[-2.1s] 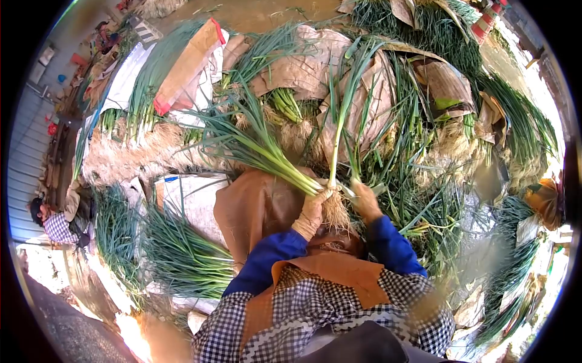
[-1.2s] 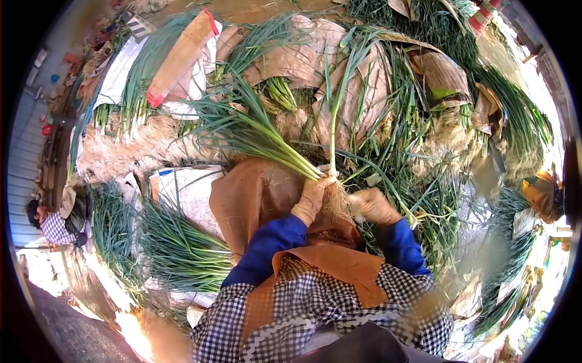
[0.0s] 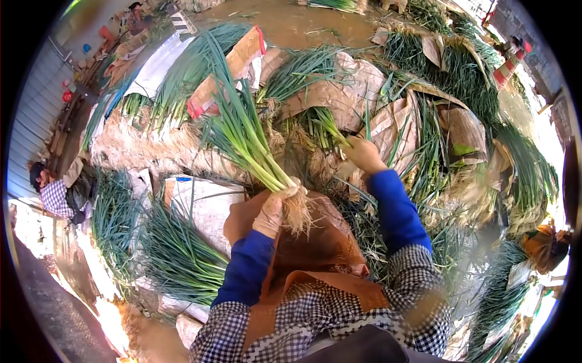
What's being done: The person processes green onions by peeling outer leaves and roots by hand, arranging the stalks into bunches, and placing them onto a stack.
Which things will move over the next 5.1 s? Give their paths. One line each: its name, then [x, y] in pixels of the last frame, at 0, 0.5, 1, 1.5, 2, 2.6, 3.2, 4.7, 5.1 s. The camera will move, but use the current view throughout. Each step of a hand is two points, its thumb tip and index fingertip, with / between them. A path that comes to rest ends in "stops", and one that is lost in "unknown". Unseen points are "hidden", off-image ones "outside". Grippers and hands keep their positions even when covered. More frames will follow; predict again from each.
bunch of green onions: [255, 151] [287, 182] [286, 182] [285, 179] [285, 180] [285, 179] [292, 183] [282, 192] [278, 196]
left hand: [294, 189]/[299, 181] [337, 222]/[342, 217] [341, 220]/[344, 214] [342, 218]/[344, 212] [343, 218]/[345, 214] [343, 217]/[345, 213] [340, 215]/[345, 211] [315, 224]/[327, 221] [314, 232]/[320, 230]
right hand: [342, 145]/[348, 147] [341, 209]/[345, 209] [347, 190]/[350, 195] [345, 180]/[342, 175] [345, 173]/[346, 174] [342, 181]/[353, 184] [367, 217]/[377, 210] [337, 209]/[328, 206] [333, 228]/[338, 230]

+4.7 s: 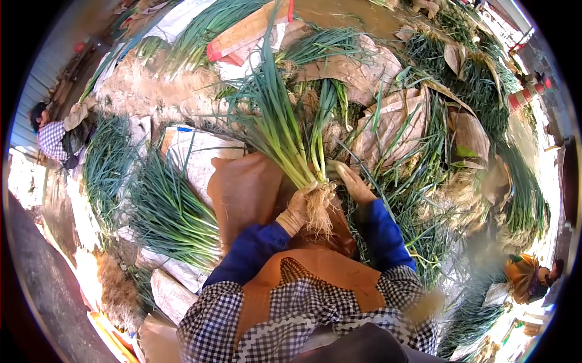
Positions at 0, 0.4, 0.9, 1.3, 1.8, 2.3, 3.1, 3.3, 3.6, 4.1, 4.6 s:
bunch of green onions: [286, 145] [282, 148] [281, 148] [275, 149] [276, 152] [278, 157] [281, 158] stops
left hand: [315, 182]/[327, 183] [312, 191]/[319, 190] [317, 195]/[325, 191] [306, 194]/[314, 189] [311, 196]/[317, 197] [312, 200]/[319, 200] [320, 204]/[320, 195] [317, 203]/[319, 198] [320, 203]/[321, 195] [322, 207]/[326, 200] [329, 203]/[326, 195]
right hand: [338, 173]/[329, 170] [330, 192]/[335, 197] [357, 195]/[359, 191] [347, 202]/[353, 203] [310, 170]/[292, 169] [309, 170]/[296, 167] [317, 193]/[322, 189] [338, 213]/[340, 218] [319, 189]/[323, 181] [316, 188]/[321, 184] [325, 183]/[336, 183]

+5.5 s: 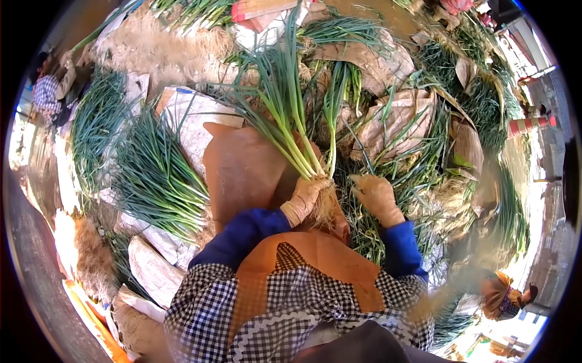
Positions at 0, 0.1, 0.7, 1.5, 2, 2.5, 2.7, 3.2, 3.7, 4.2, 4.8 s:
bunch of green onions: [291, 131] [291, 131] [296, 125] [301, 125] [301, 128] [299, 126] [300, 134] [299, 132] [293, 129] [280, 107] [303, 126]
left hand: [329, 182]/[327, 175] [328, 182]/[326, 173] [318, 179]/[331, 166] [333, 181]/[337, 178] [335, 183]/[338, 178] [330, 179]/[339, 176] [325, 187]/[334, 182] [325, 185]/[335, 181] [316, 176]/[324, 173] [297, 165]/[305, 144] [336, 182]/[343, 177]
right hand: [353, 186]/[353, 176] [333, 175]/[333, 162] [360, 168]/[359, 163] [346, 162]/[347, 165] [346, 170]/[347, 178] [342, 158]/[336, 157] [351, 156]/[352, 161] [339, 140]/[330, 143] [372, 197]/[372, 203] [363, 115]/[365, 112] [344, 160]/[344, 161]

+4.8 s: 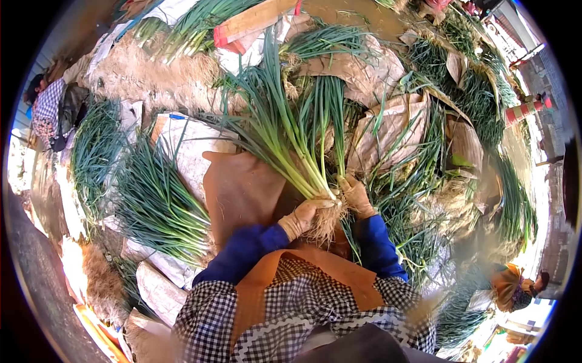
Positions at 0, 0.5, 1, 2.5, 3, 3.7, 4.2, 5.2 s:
left hand: [330, 202]/[337, 196] [331, 204]/[336, 197] [317, 196]/[325, 186] [317, 200]/[324, 190] [319, 201]/[326, 192] [315, 200]/[322, 190] [308, 197]/[318, 193] [301, 207]/[316, 188]
right hand: [338, 178]/[338, 178] [349, 187]/[350, 192] [377, 225]/[385, 228] [369, 242]/[375, 240] [329, 149]/[321, 153] [368, 235]/[370, 233] [328, 194]/[327, 201] [358, 159]/[362, 159]

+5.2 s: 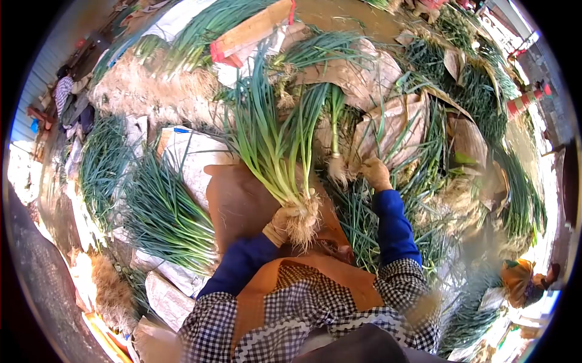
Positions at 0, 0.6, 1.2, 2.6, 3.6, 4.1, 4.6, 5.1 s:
bunch of green onions: [280, 156] [281, 157] [291, 162] [278, 149] [290, 162] stops
left hand: [300, 213]/[315, 194] [301, 208]/[315, 188] [313, 210]/[323, 203] [292, 198]/[303, 186] [303, 208]/[316, 197] [306, 213]/[317, 207] [305, 211]/[317, 204] [298, 209]/[310, 205]
right hand: [357, 163]/[362, 164] [347, 158]/[343, 161] [345, 212]/[352, 215] [327, 157]/[326, 159] [357, 237]/[360, 235] [328, 185]/[331, 186] [349, 197]/[346, 195] [380, 222]/[375, 225]

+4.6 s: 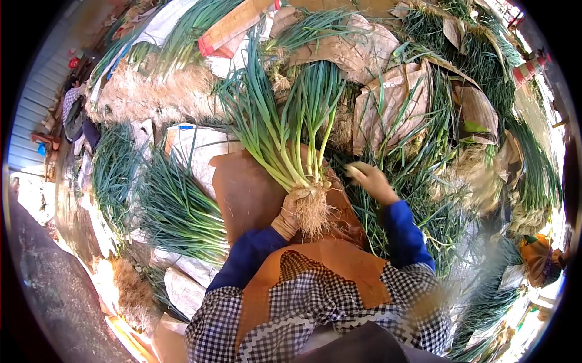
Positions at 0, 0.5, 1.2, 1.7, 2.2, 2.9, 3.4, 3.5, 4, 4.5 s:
bunch of green onions: [287, 145] [286, 146] [287, 145] [283, 147] [282, 145] [281, 148] [283, 148] [282, 146] [278, 151] [271, 143]
left hand: [308, 191]/[320, 183] [301, 188]/[314, 184] [296, 187]/[304, 183] [294, 189]/[305, 185] [292, 188]/[309, 188] [304, 196]/[312, 191] [297, 192]/[306, 189] [295, 192]/[306, 187] [306, 201]/[316, 187] [277, 185]/[294, 174]
right hand: [353, 173]/[351, 171] [387, 197]/[382, 200] [344, 193]/[342, 197] [340, 175]/[333, 156] [313, 181]/[304, 173] [314, 179]/[305, 170] [368, 201]/[371, 198] [323, 189]/[322, 181] [316, 198]/[310, 193] [368, 195]/[372, 187]

